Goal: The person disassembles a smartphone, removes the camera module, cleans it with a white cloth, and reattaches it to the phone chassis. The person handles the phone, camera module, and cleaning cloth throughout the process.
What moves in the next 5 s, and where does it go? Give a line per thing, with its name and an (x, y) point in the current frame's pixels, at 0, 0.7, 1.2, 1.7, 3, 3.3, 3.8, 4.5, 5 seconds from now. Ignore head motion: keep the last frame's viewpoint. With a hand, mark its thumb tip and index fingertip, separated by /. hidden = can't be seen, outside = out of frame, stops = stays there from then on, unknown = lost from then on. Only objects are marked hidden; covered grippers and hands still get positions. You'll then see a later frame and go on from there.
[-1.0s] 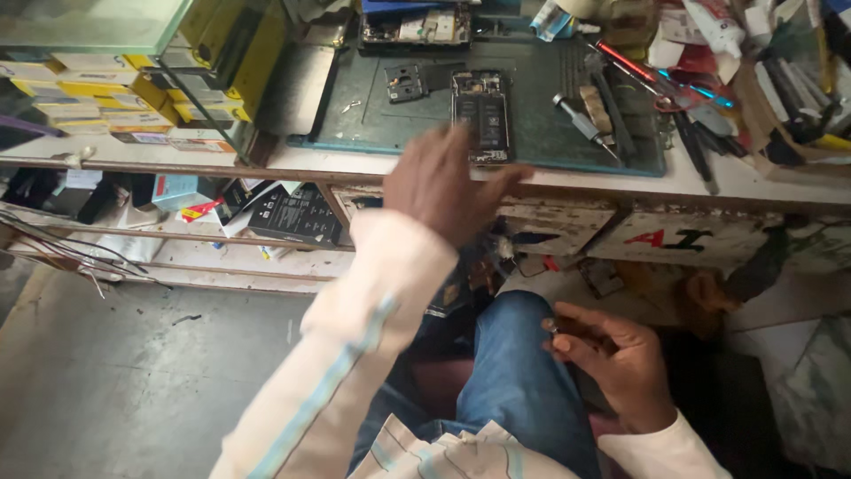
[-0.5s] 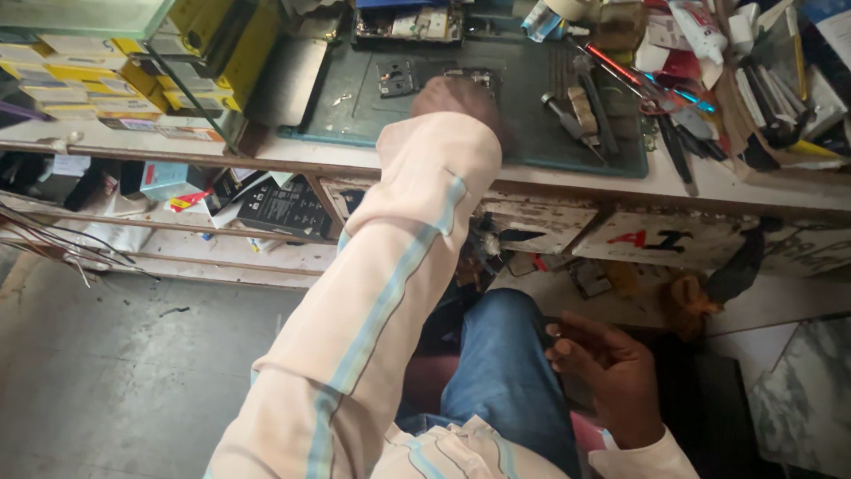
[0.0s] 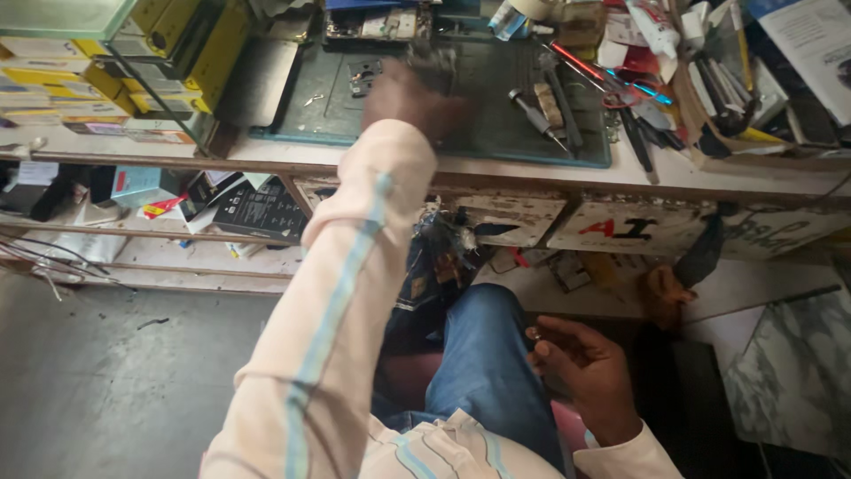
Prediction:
opened smartphone with exposed battery: (431, 80) (421, 323) (454, 371) (450, 388) (453, 382) stops
small camera module: (532, 334) (535, 327) (506, 339) (465, 336) (478, 330) (480, 330) (501, 325) stops
left hand: (466, 109)/(403, 76) (443, 359)/(430, 290) (471, 401)/(461, 334) (473, 403)/(459, 344) (448, 350)/(462, 347) stops
right hand: (544, 347)/(541, 320) (540, 341)/(539, 311) (502, 359)/(502, 330) (460, 355)/(452, 334) (473, 350)/(470, 328) (474, 348)/(472, 325) (496, 340)/(496, 318) stops

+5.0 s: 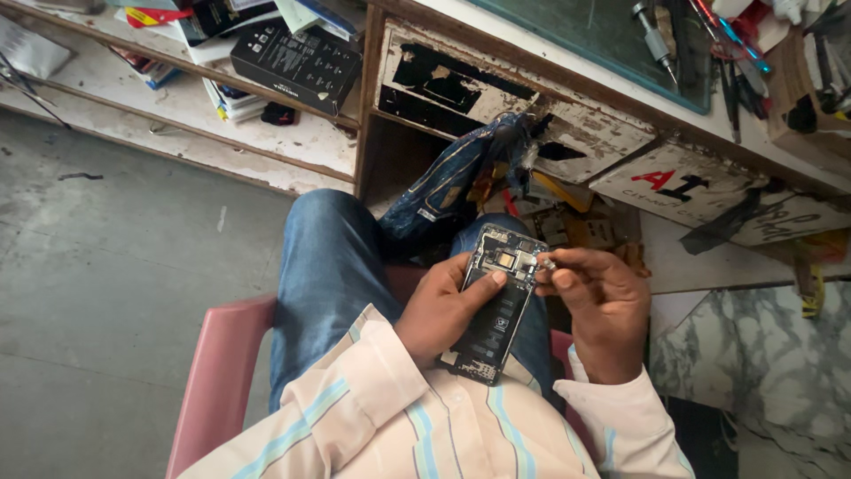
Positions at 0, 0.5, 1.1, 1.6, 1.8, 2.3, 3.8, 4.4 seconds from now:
opened smartphone with exposed battery: (493, 303) (485, 300) (478, 296) (477, 295) (479, 297) (479, 295) (479, 286) (476, 277)
small camera module: (548, 265) (561, 157) (595, 20) (586, 28) (586, 28) (586, 28) (609, 19) (598, 50)
left hand: (500, 276)/(510, 277) (499, 276)/(504, 269) (490, 267)/(498, 265) (489, 270)/(505, 278) (490, 268)/(507, 277) (483, 264)/(504, 272) (486, 254)/(508, 253) (478, 248)/(497, 245)
right hand: (562, 275)/(560, 257) (577, 174)/(587, 159) (597, 22)/(608, 8) outside outside/(846, 18) (752, 34)/(755, 37) (609, 31)/(618, 5) (604, 58)/(611, 46)

